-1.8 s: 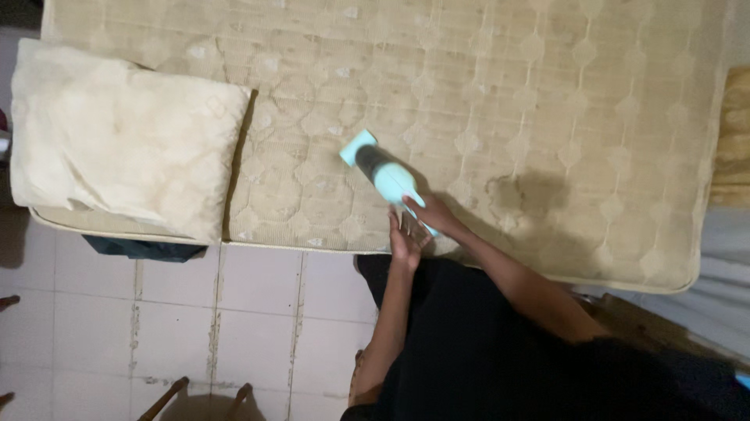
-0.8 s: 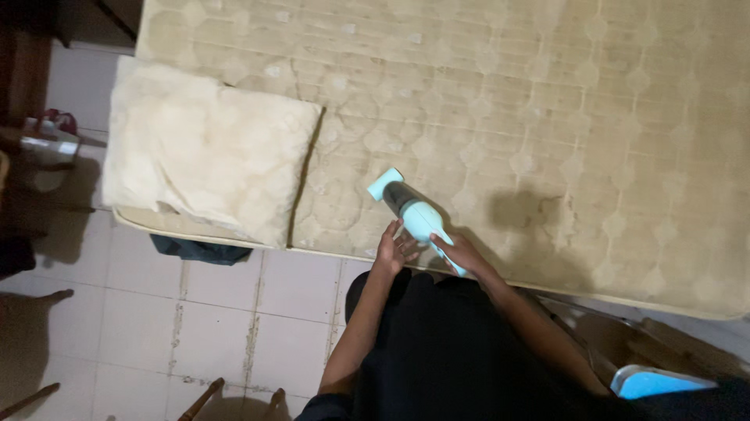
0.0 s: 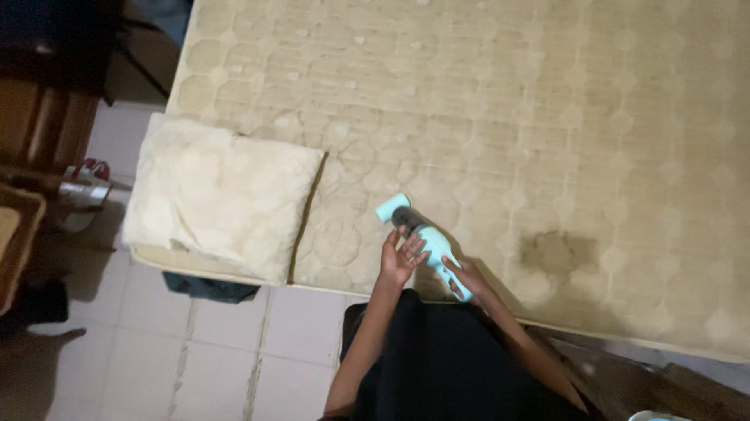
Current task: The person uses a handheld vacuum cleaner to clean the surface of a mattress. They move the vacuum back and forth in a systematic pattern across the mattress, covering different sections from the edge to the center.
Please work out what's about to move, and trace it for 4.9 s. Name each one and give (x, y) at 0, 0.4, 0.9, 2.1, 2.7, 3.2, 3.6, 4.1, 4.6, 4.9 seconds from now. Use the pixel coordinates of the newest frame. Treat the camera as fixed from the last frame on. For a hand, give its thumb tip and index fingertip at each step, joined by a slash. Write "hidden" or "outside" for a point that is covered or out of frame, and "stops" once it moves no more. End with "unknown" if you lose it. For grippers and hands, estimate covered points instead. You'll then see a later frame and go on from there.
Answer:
light blue handheld vacuum cleaner: (429, 242) (431, 221) (406, 169) (413, 268) (396, 280) (407, 274) (405, 274) (409, 274) (414, 271) (413, 270)
left hand: (394, 232)/(404, 229) (411, 239)/(417, 233) (390, 281)/(398, 272) (404, 283)/(420, 274) (381, 289)/(402, 273) (398, 282)/(401, 273) stops
right hand: (444, 258)/(445, 274) (448, 237)/(450, 251) (414, 179)/(420, 193) (436, 277)/(448, 290) (412, 295)/(425, 303) (432, 293)/(437, 301) stops

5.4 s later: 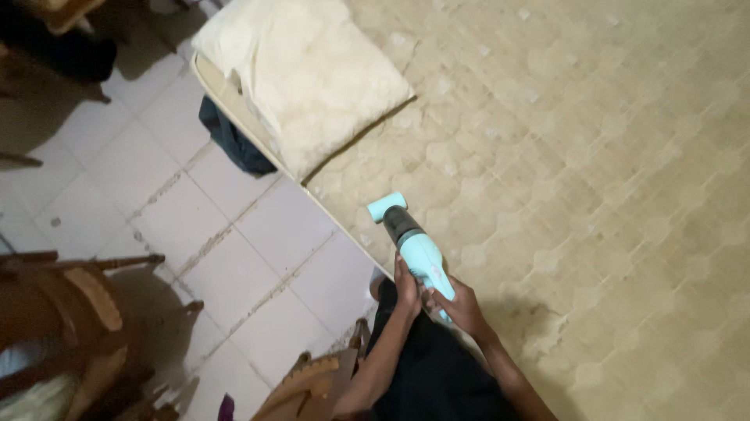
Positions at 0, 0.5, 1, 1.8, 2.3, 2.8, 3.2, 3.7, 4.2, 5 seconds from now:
light blue handheld vacuum cleaner: (417, 249) (381, 148) (376, 95) (480, 228) (489, 224) (513, 198) (515, 219) (512, 281) (521, 267) (562, 241)
left hand: (399, 256)/(403, 246) (352, 188)/(354, 187) (347, 160)/(351, 160) (449, 217)/(453, 226) (449, 229)/(449, 235) (450, 224)/(451, 229) (451, 228)/(456, 228) (451, 246)/(454, 250) (446, 235)/(452, 240) (506, 256)/(506, 255)
right hand: (431, 288)/(429, 280) (384, 184)/(389, 190) (375, 126)/(376, 133) (464, 252)/(455, 263) (468, 244)/(463, 247) (492, 213)/(496, 216) (493, 238)/(495, 237) (488, 294)/(475, 299) (503, 284)/(500, 286) (545, 257)/(530, 266)

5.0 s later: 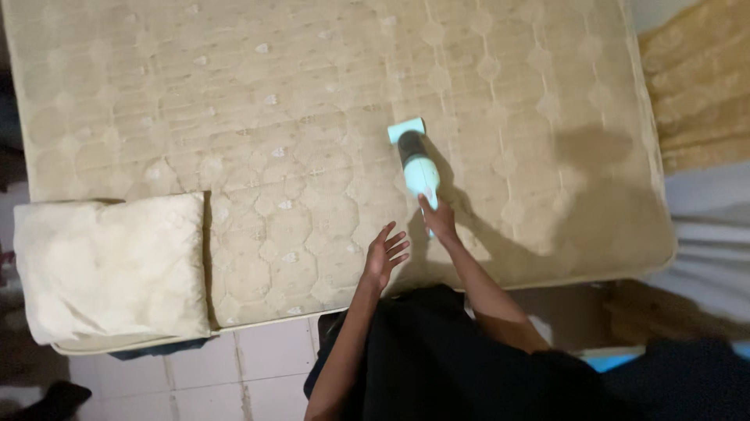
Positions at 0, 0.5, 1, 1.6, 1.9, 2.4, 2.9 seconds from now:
light blue handheld vacuum cleaner: (418, 172) (404, 118) (385, 206) (390, 163) (388, 217) (386, 193) (414, 249)
left hand: (385, 229)/(394, 223) (376, 227)/(385, 221) (383, 230)/(390, 233) (369, 232)/(377, 230) (370, 234)/(375, 231) (377, 242)/(386, 243) (392, 250)/(399, 252)
right hand: (420, 195)/(424, 209) (404, 132)/(411, 147) (389, 225)/(387, 234) (392, 177)/(390, 189) (392, 233)/(386, 244) (384, 209)/(381, 219) (413, 272)/(407, 284)

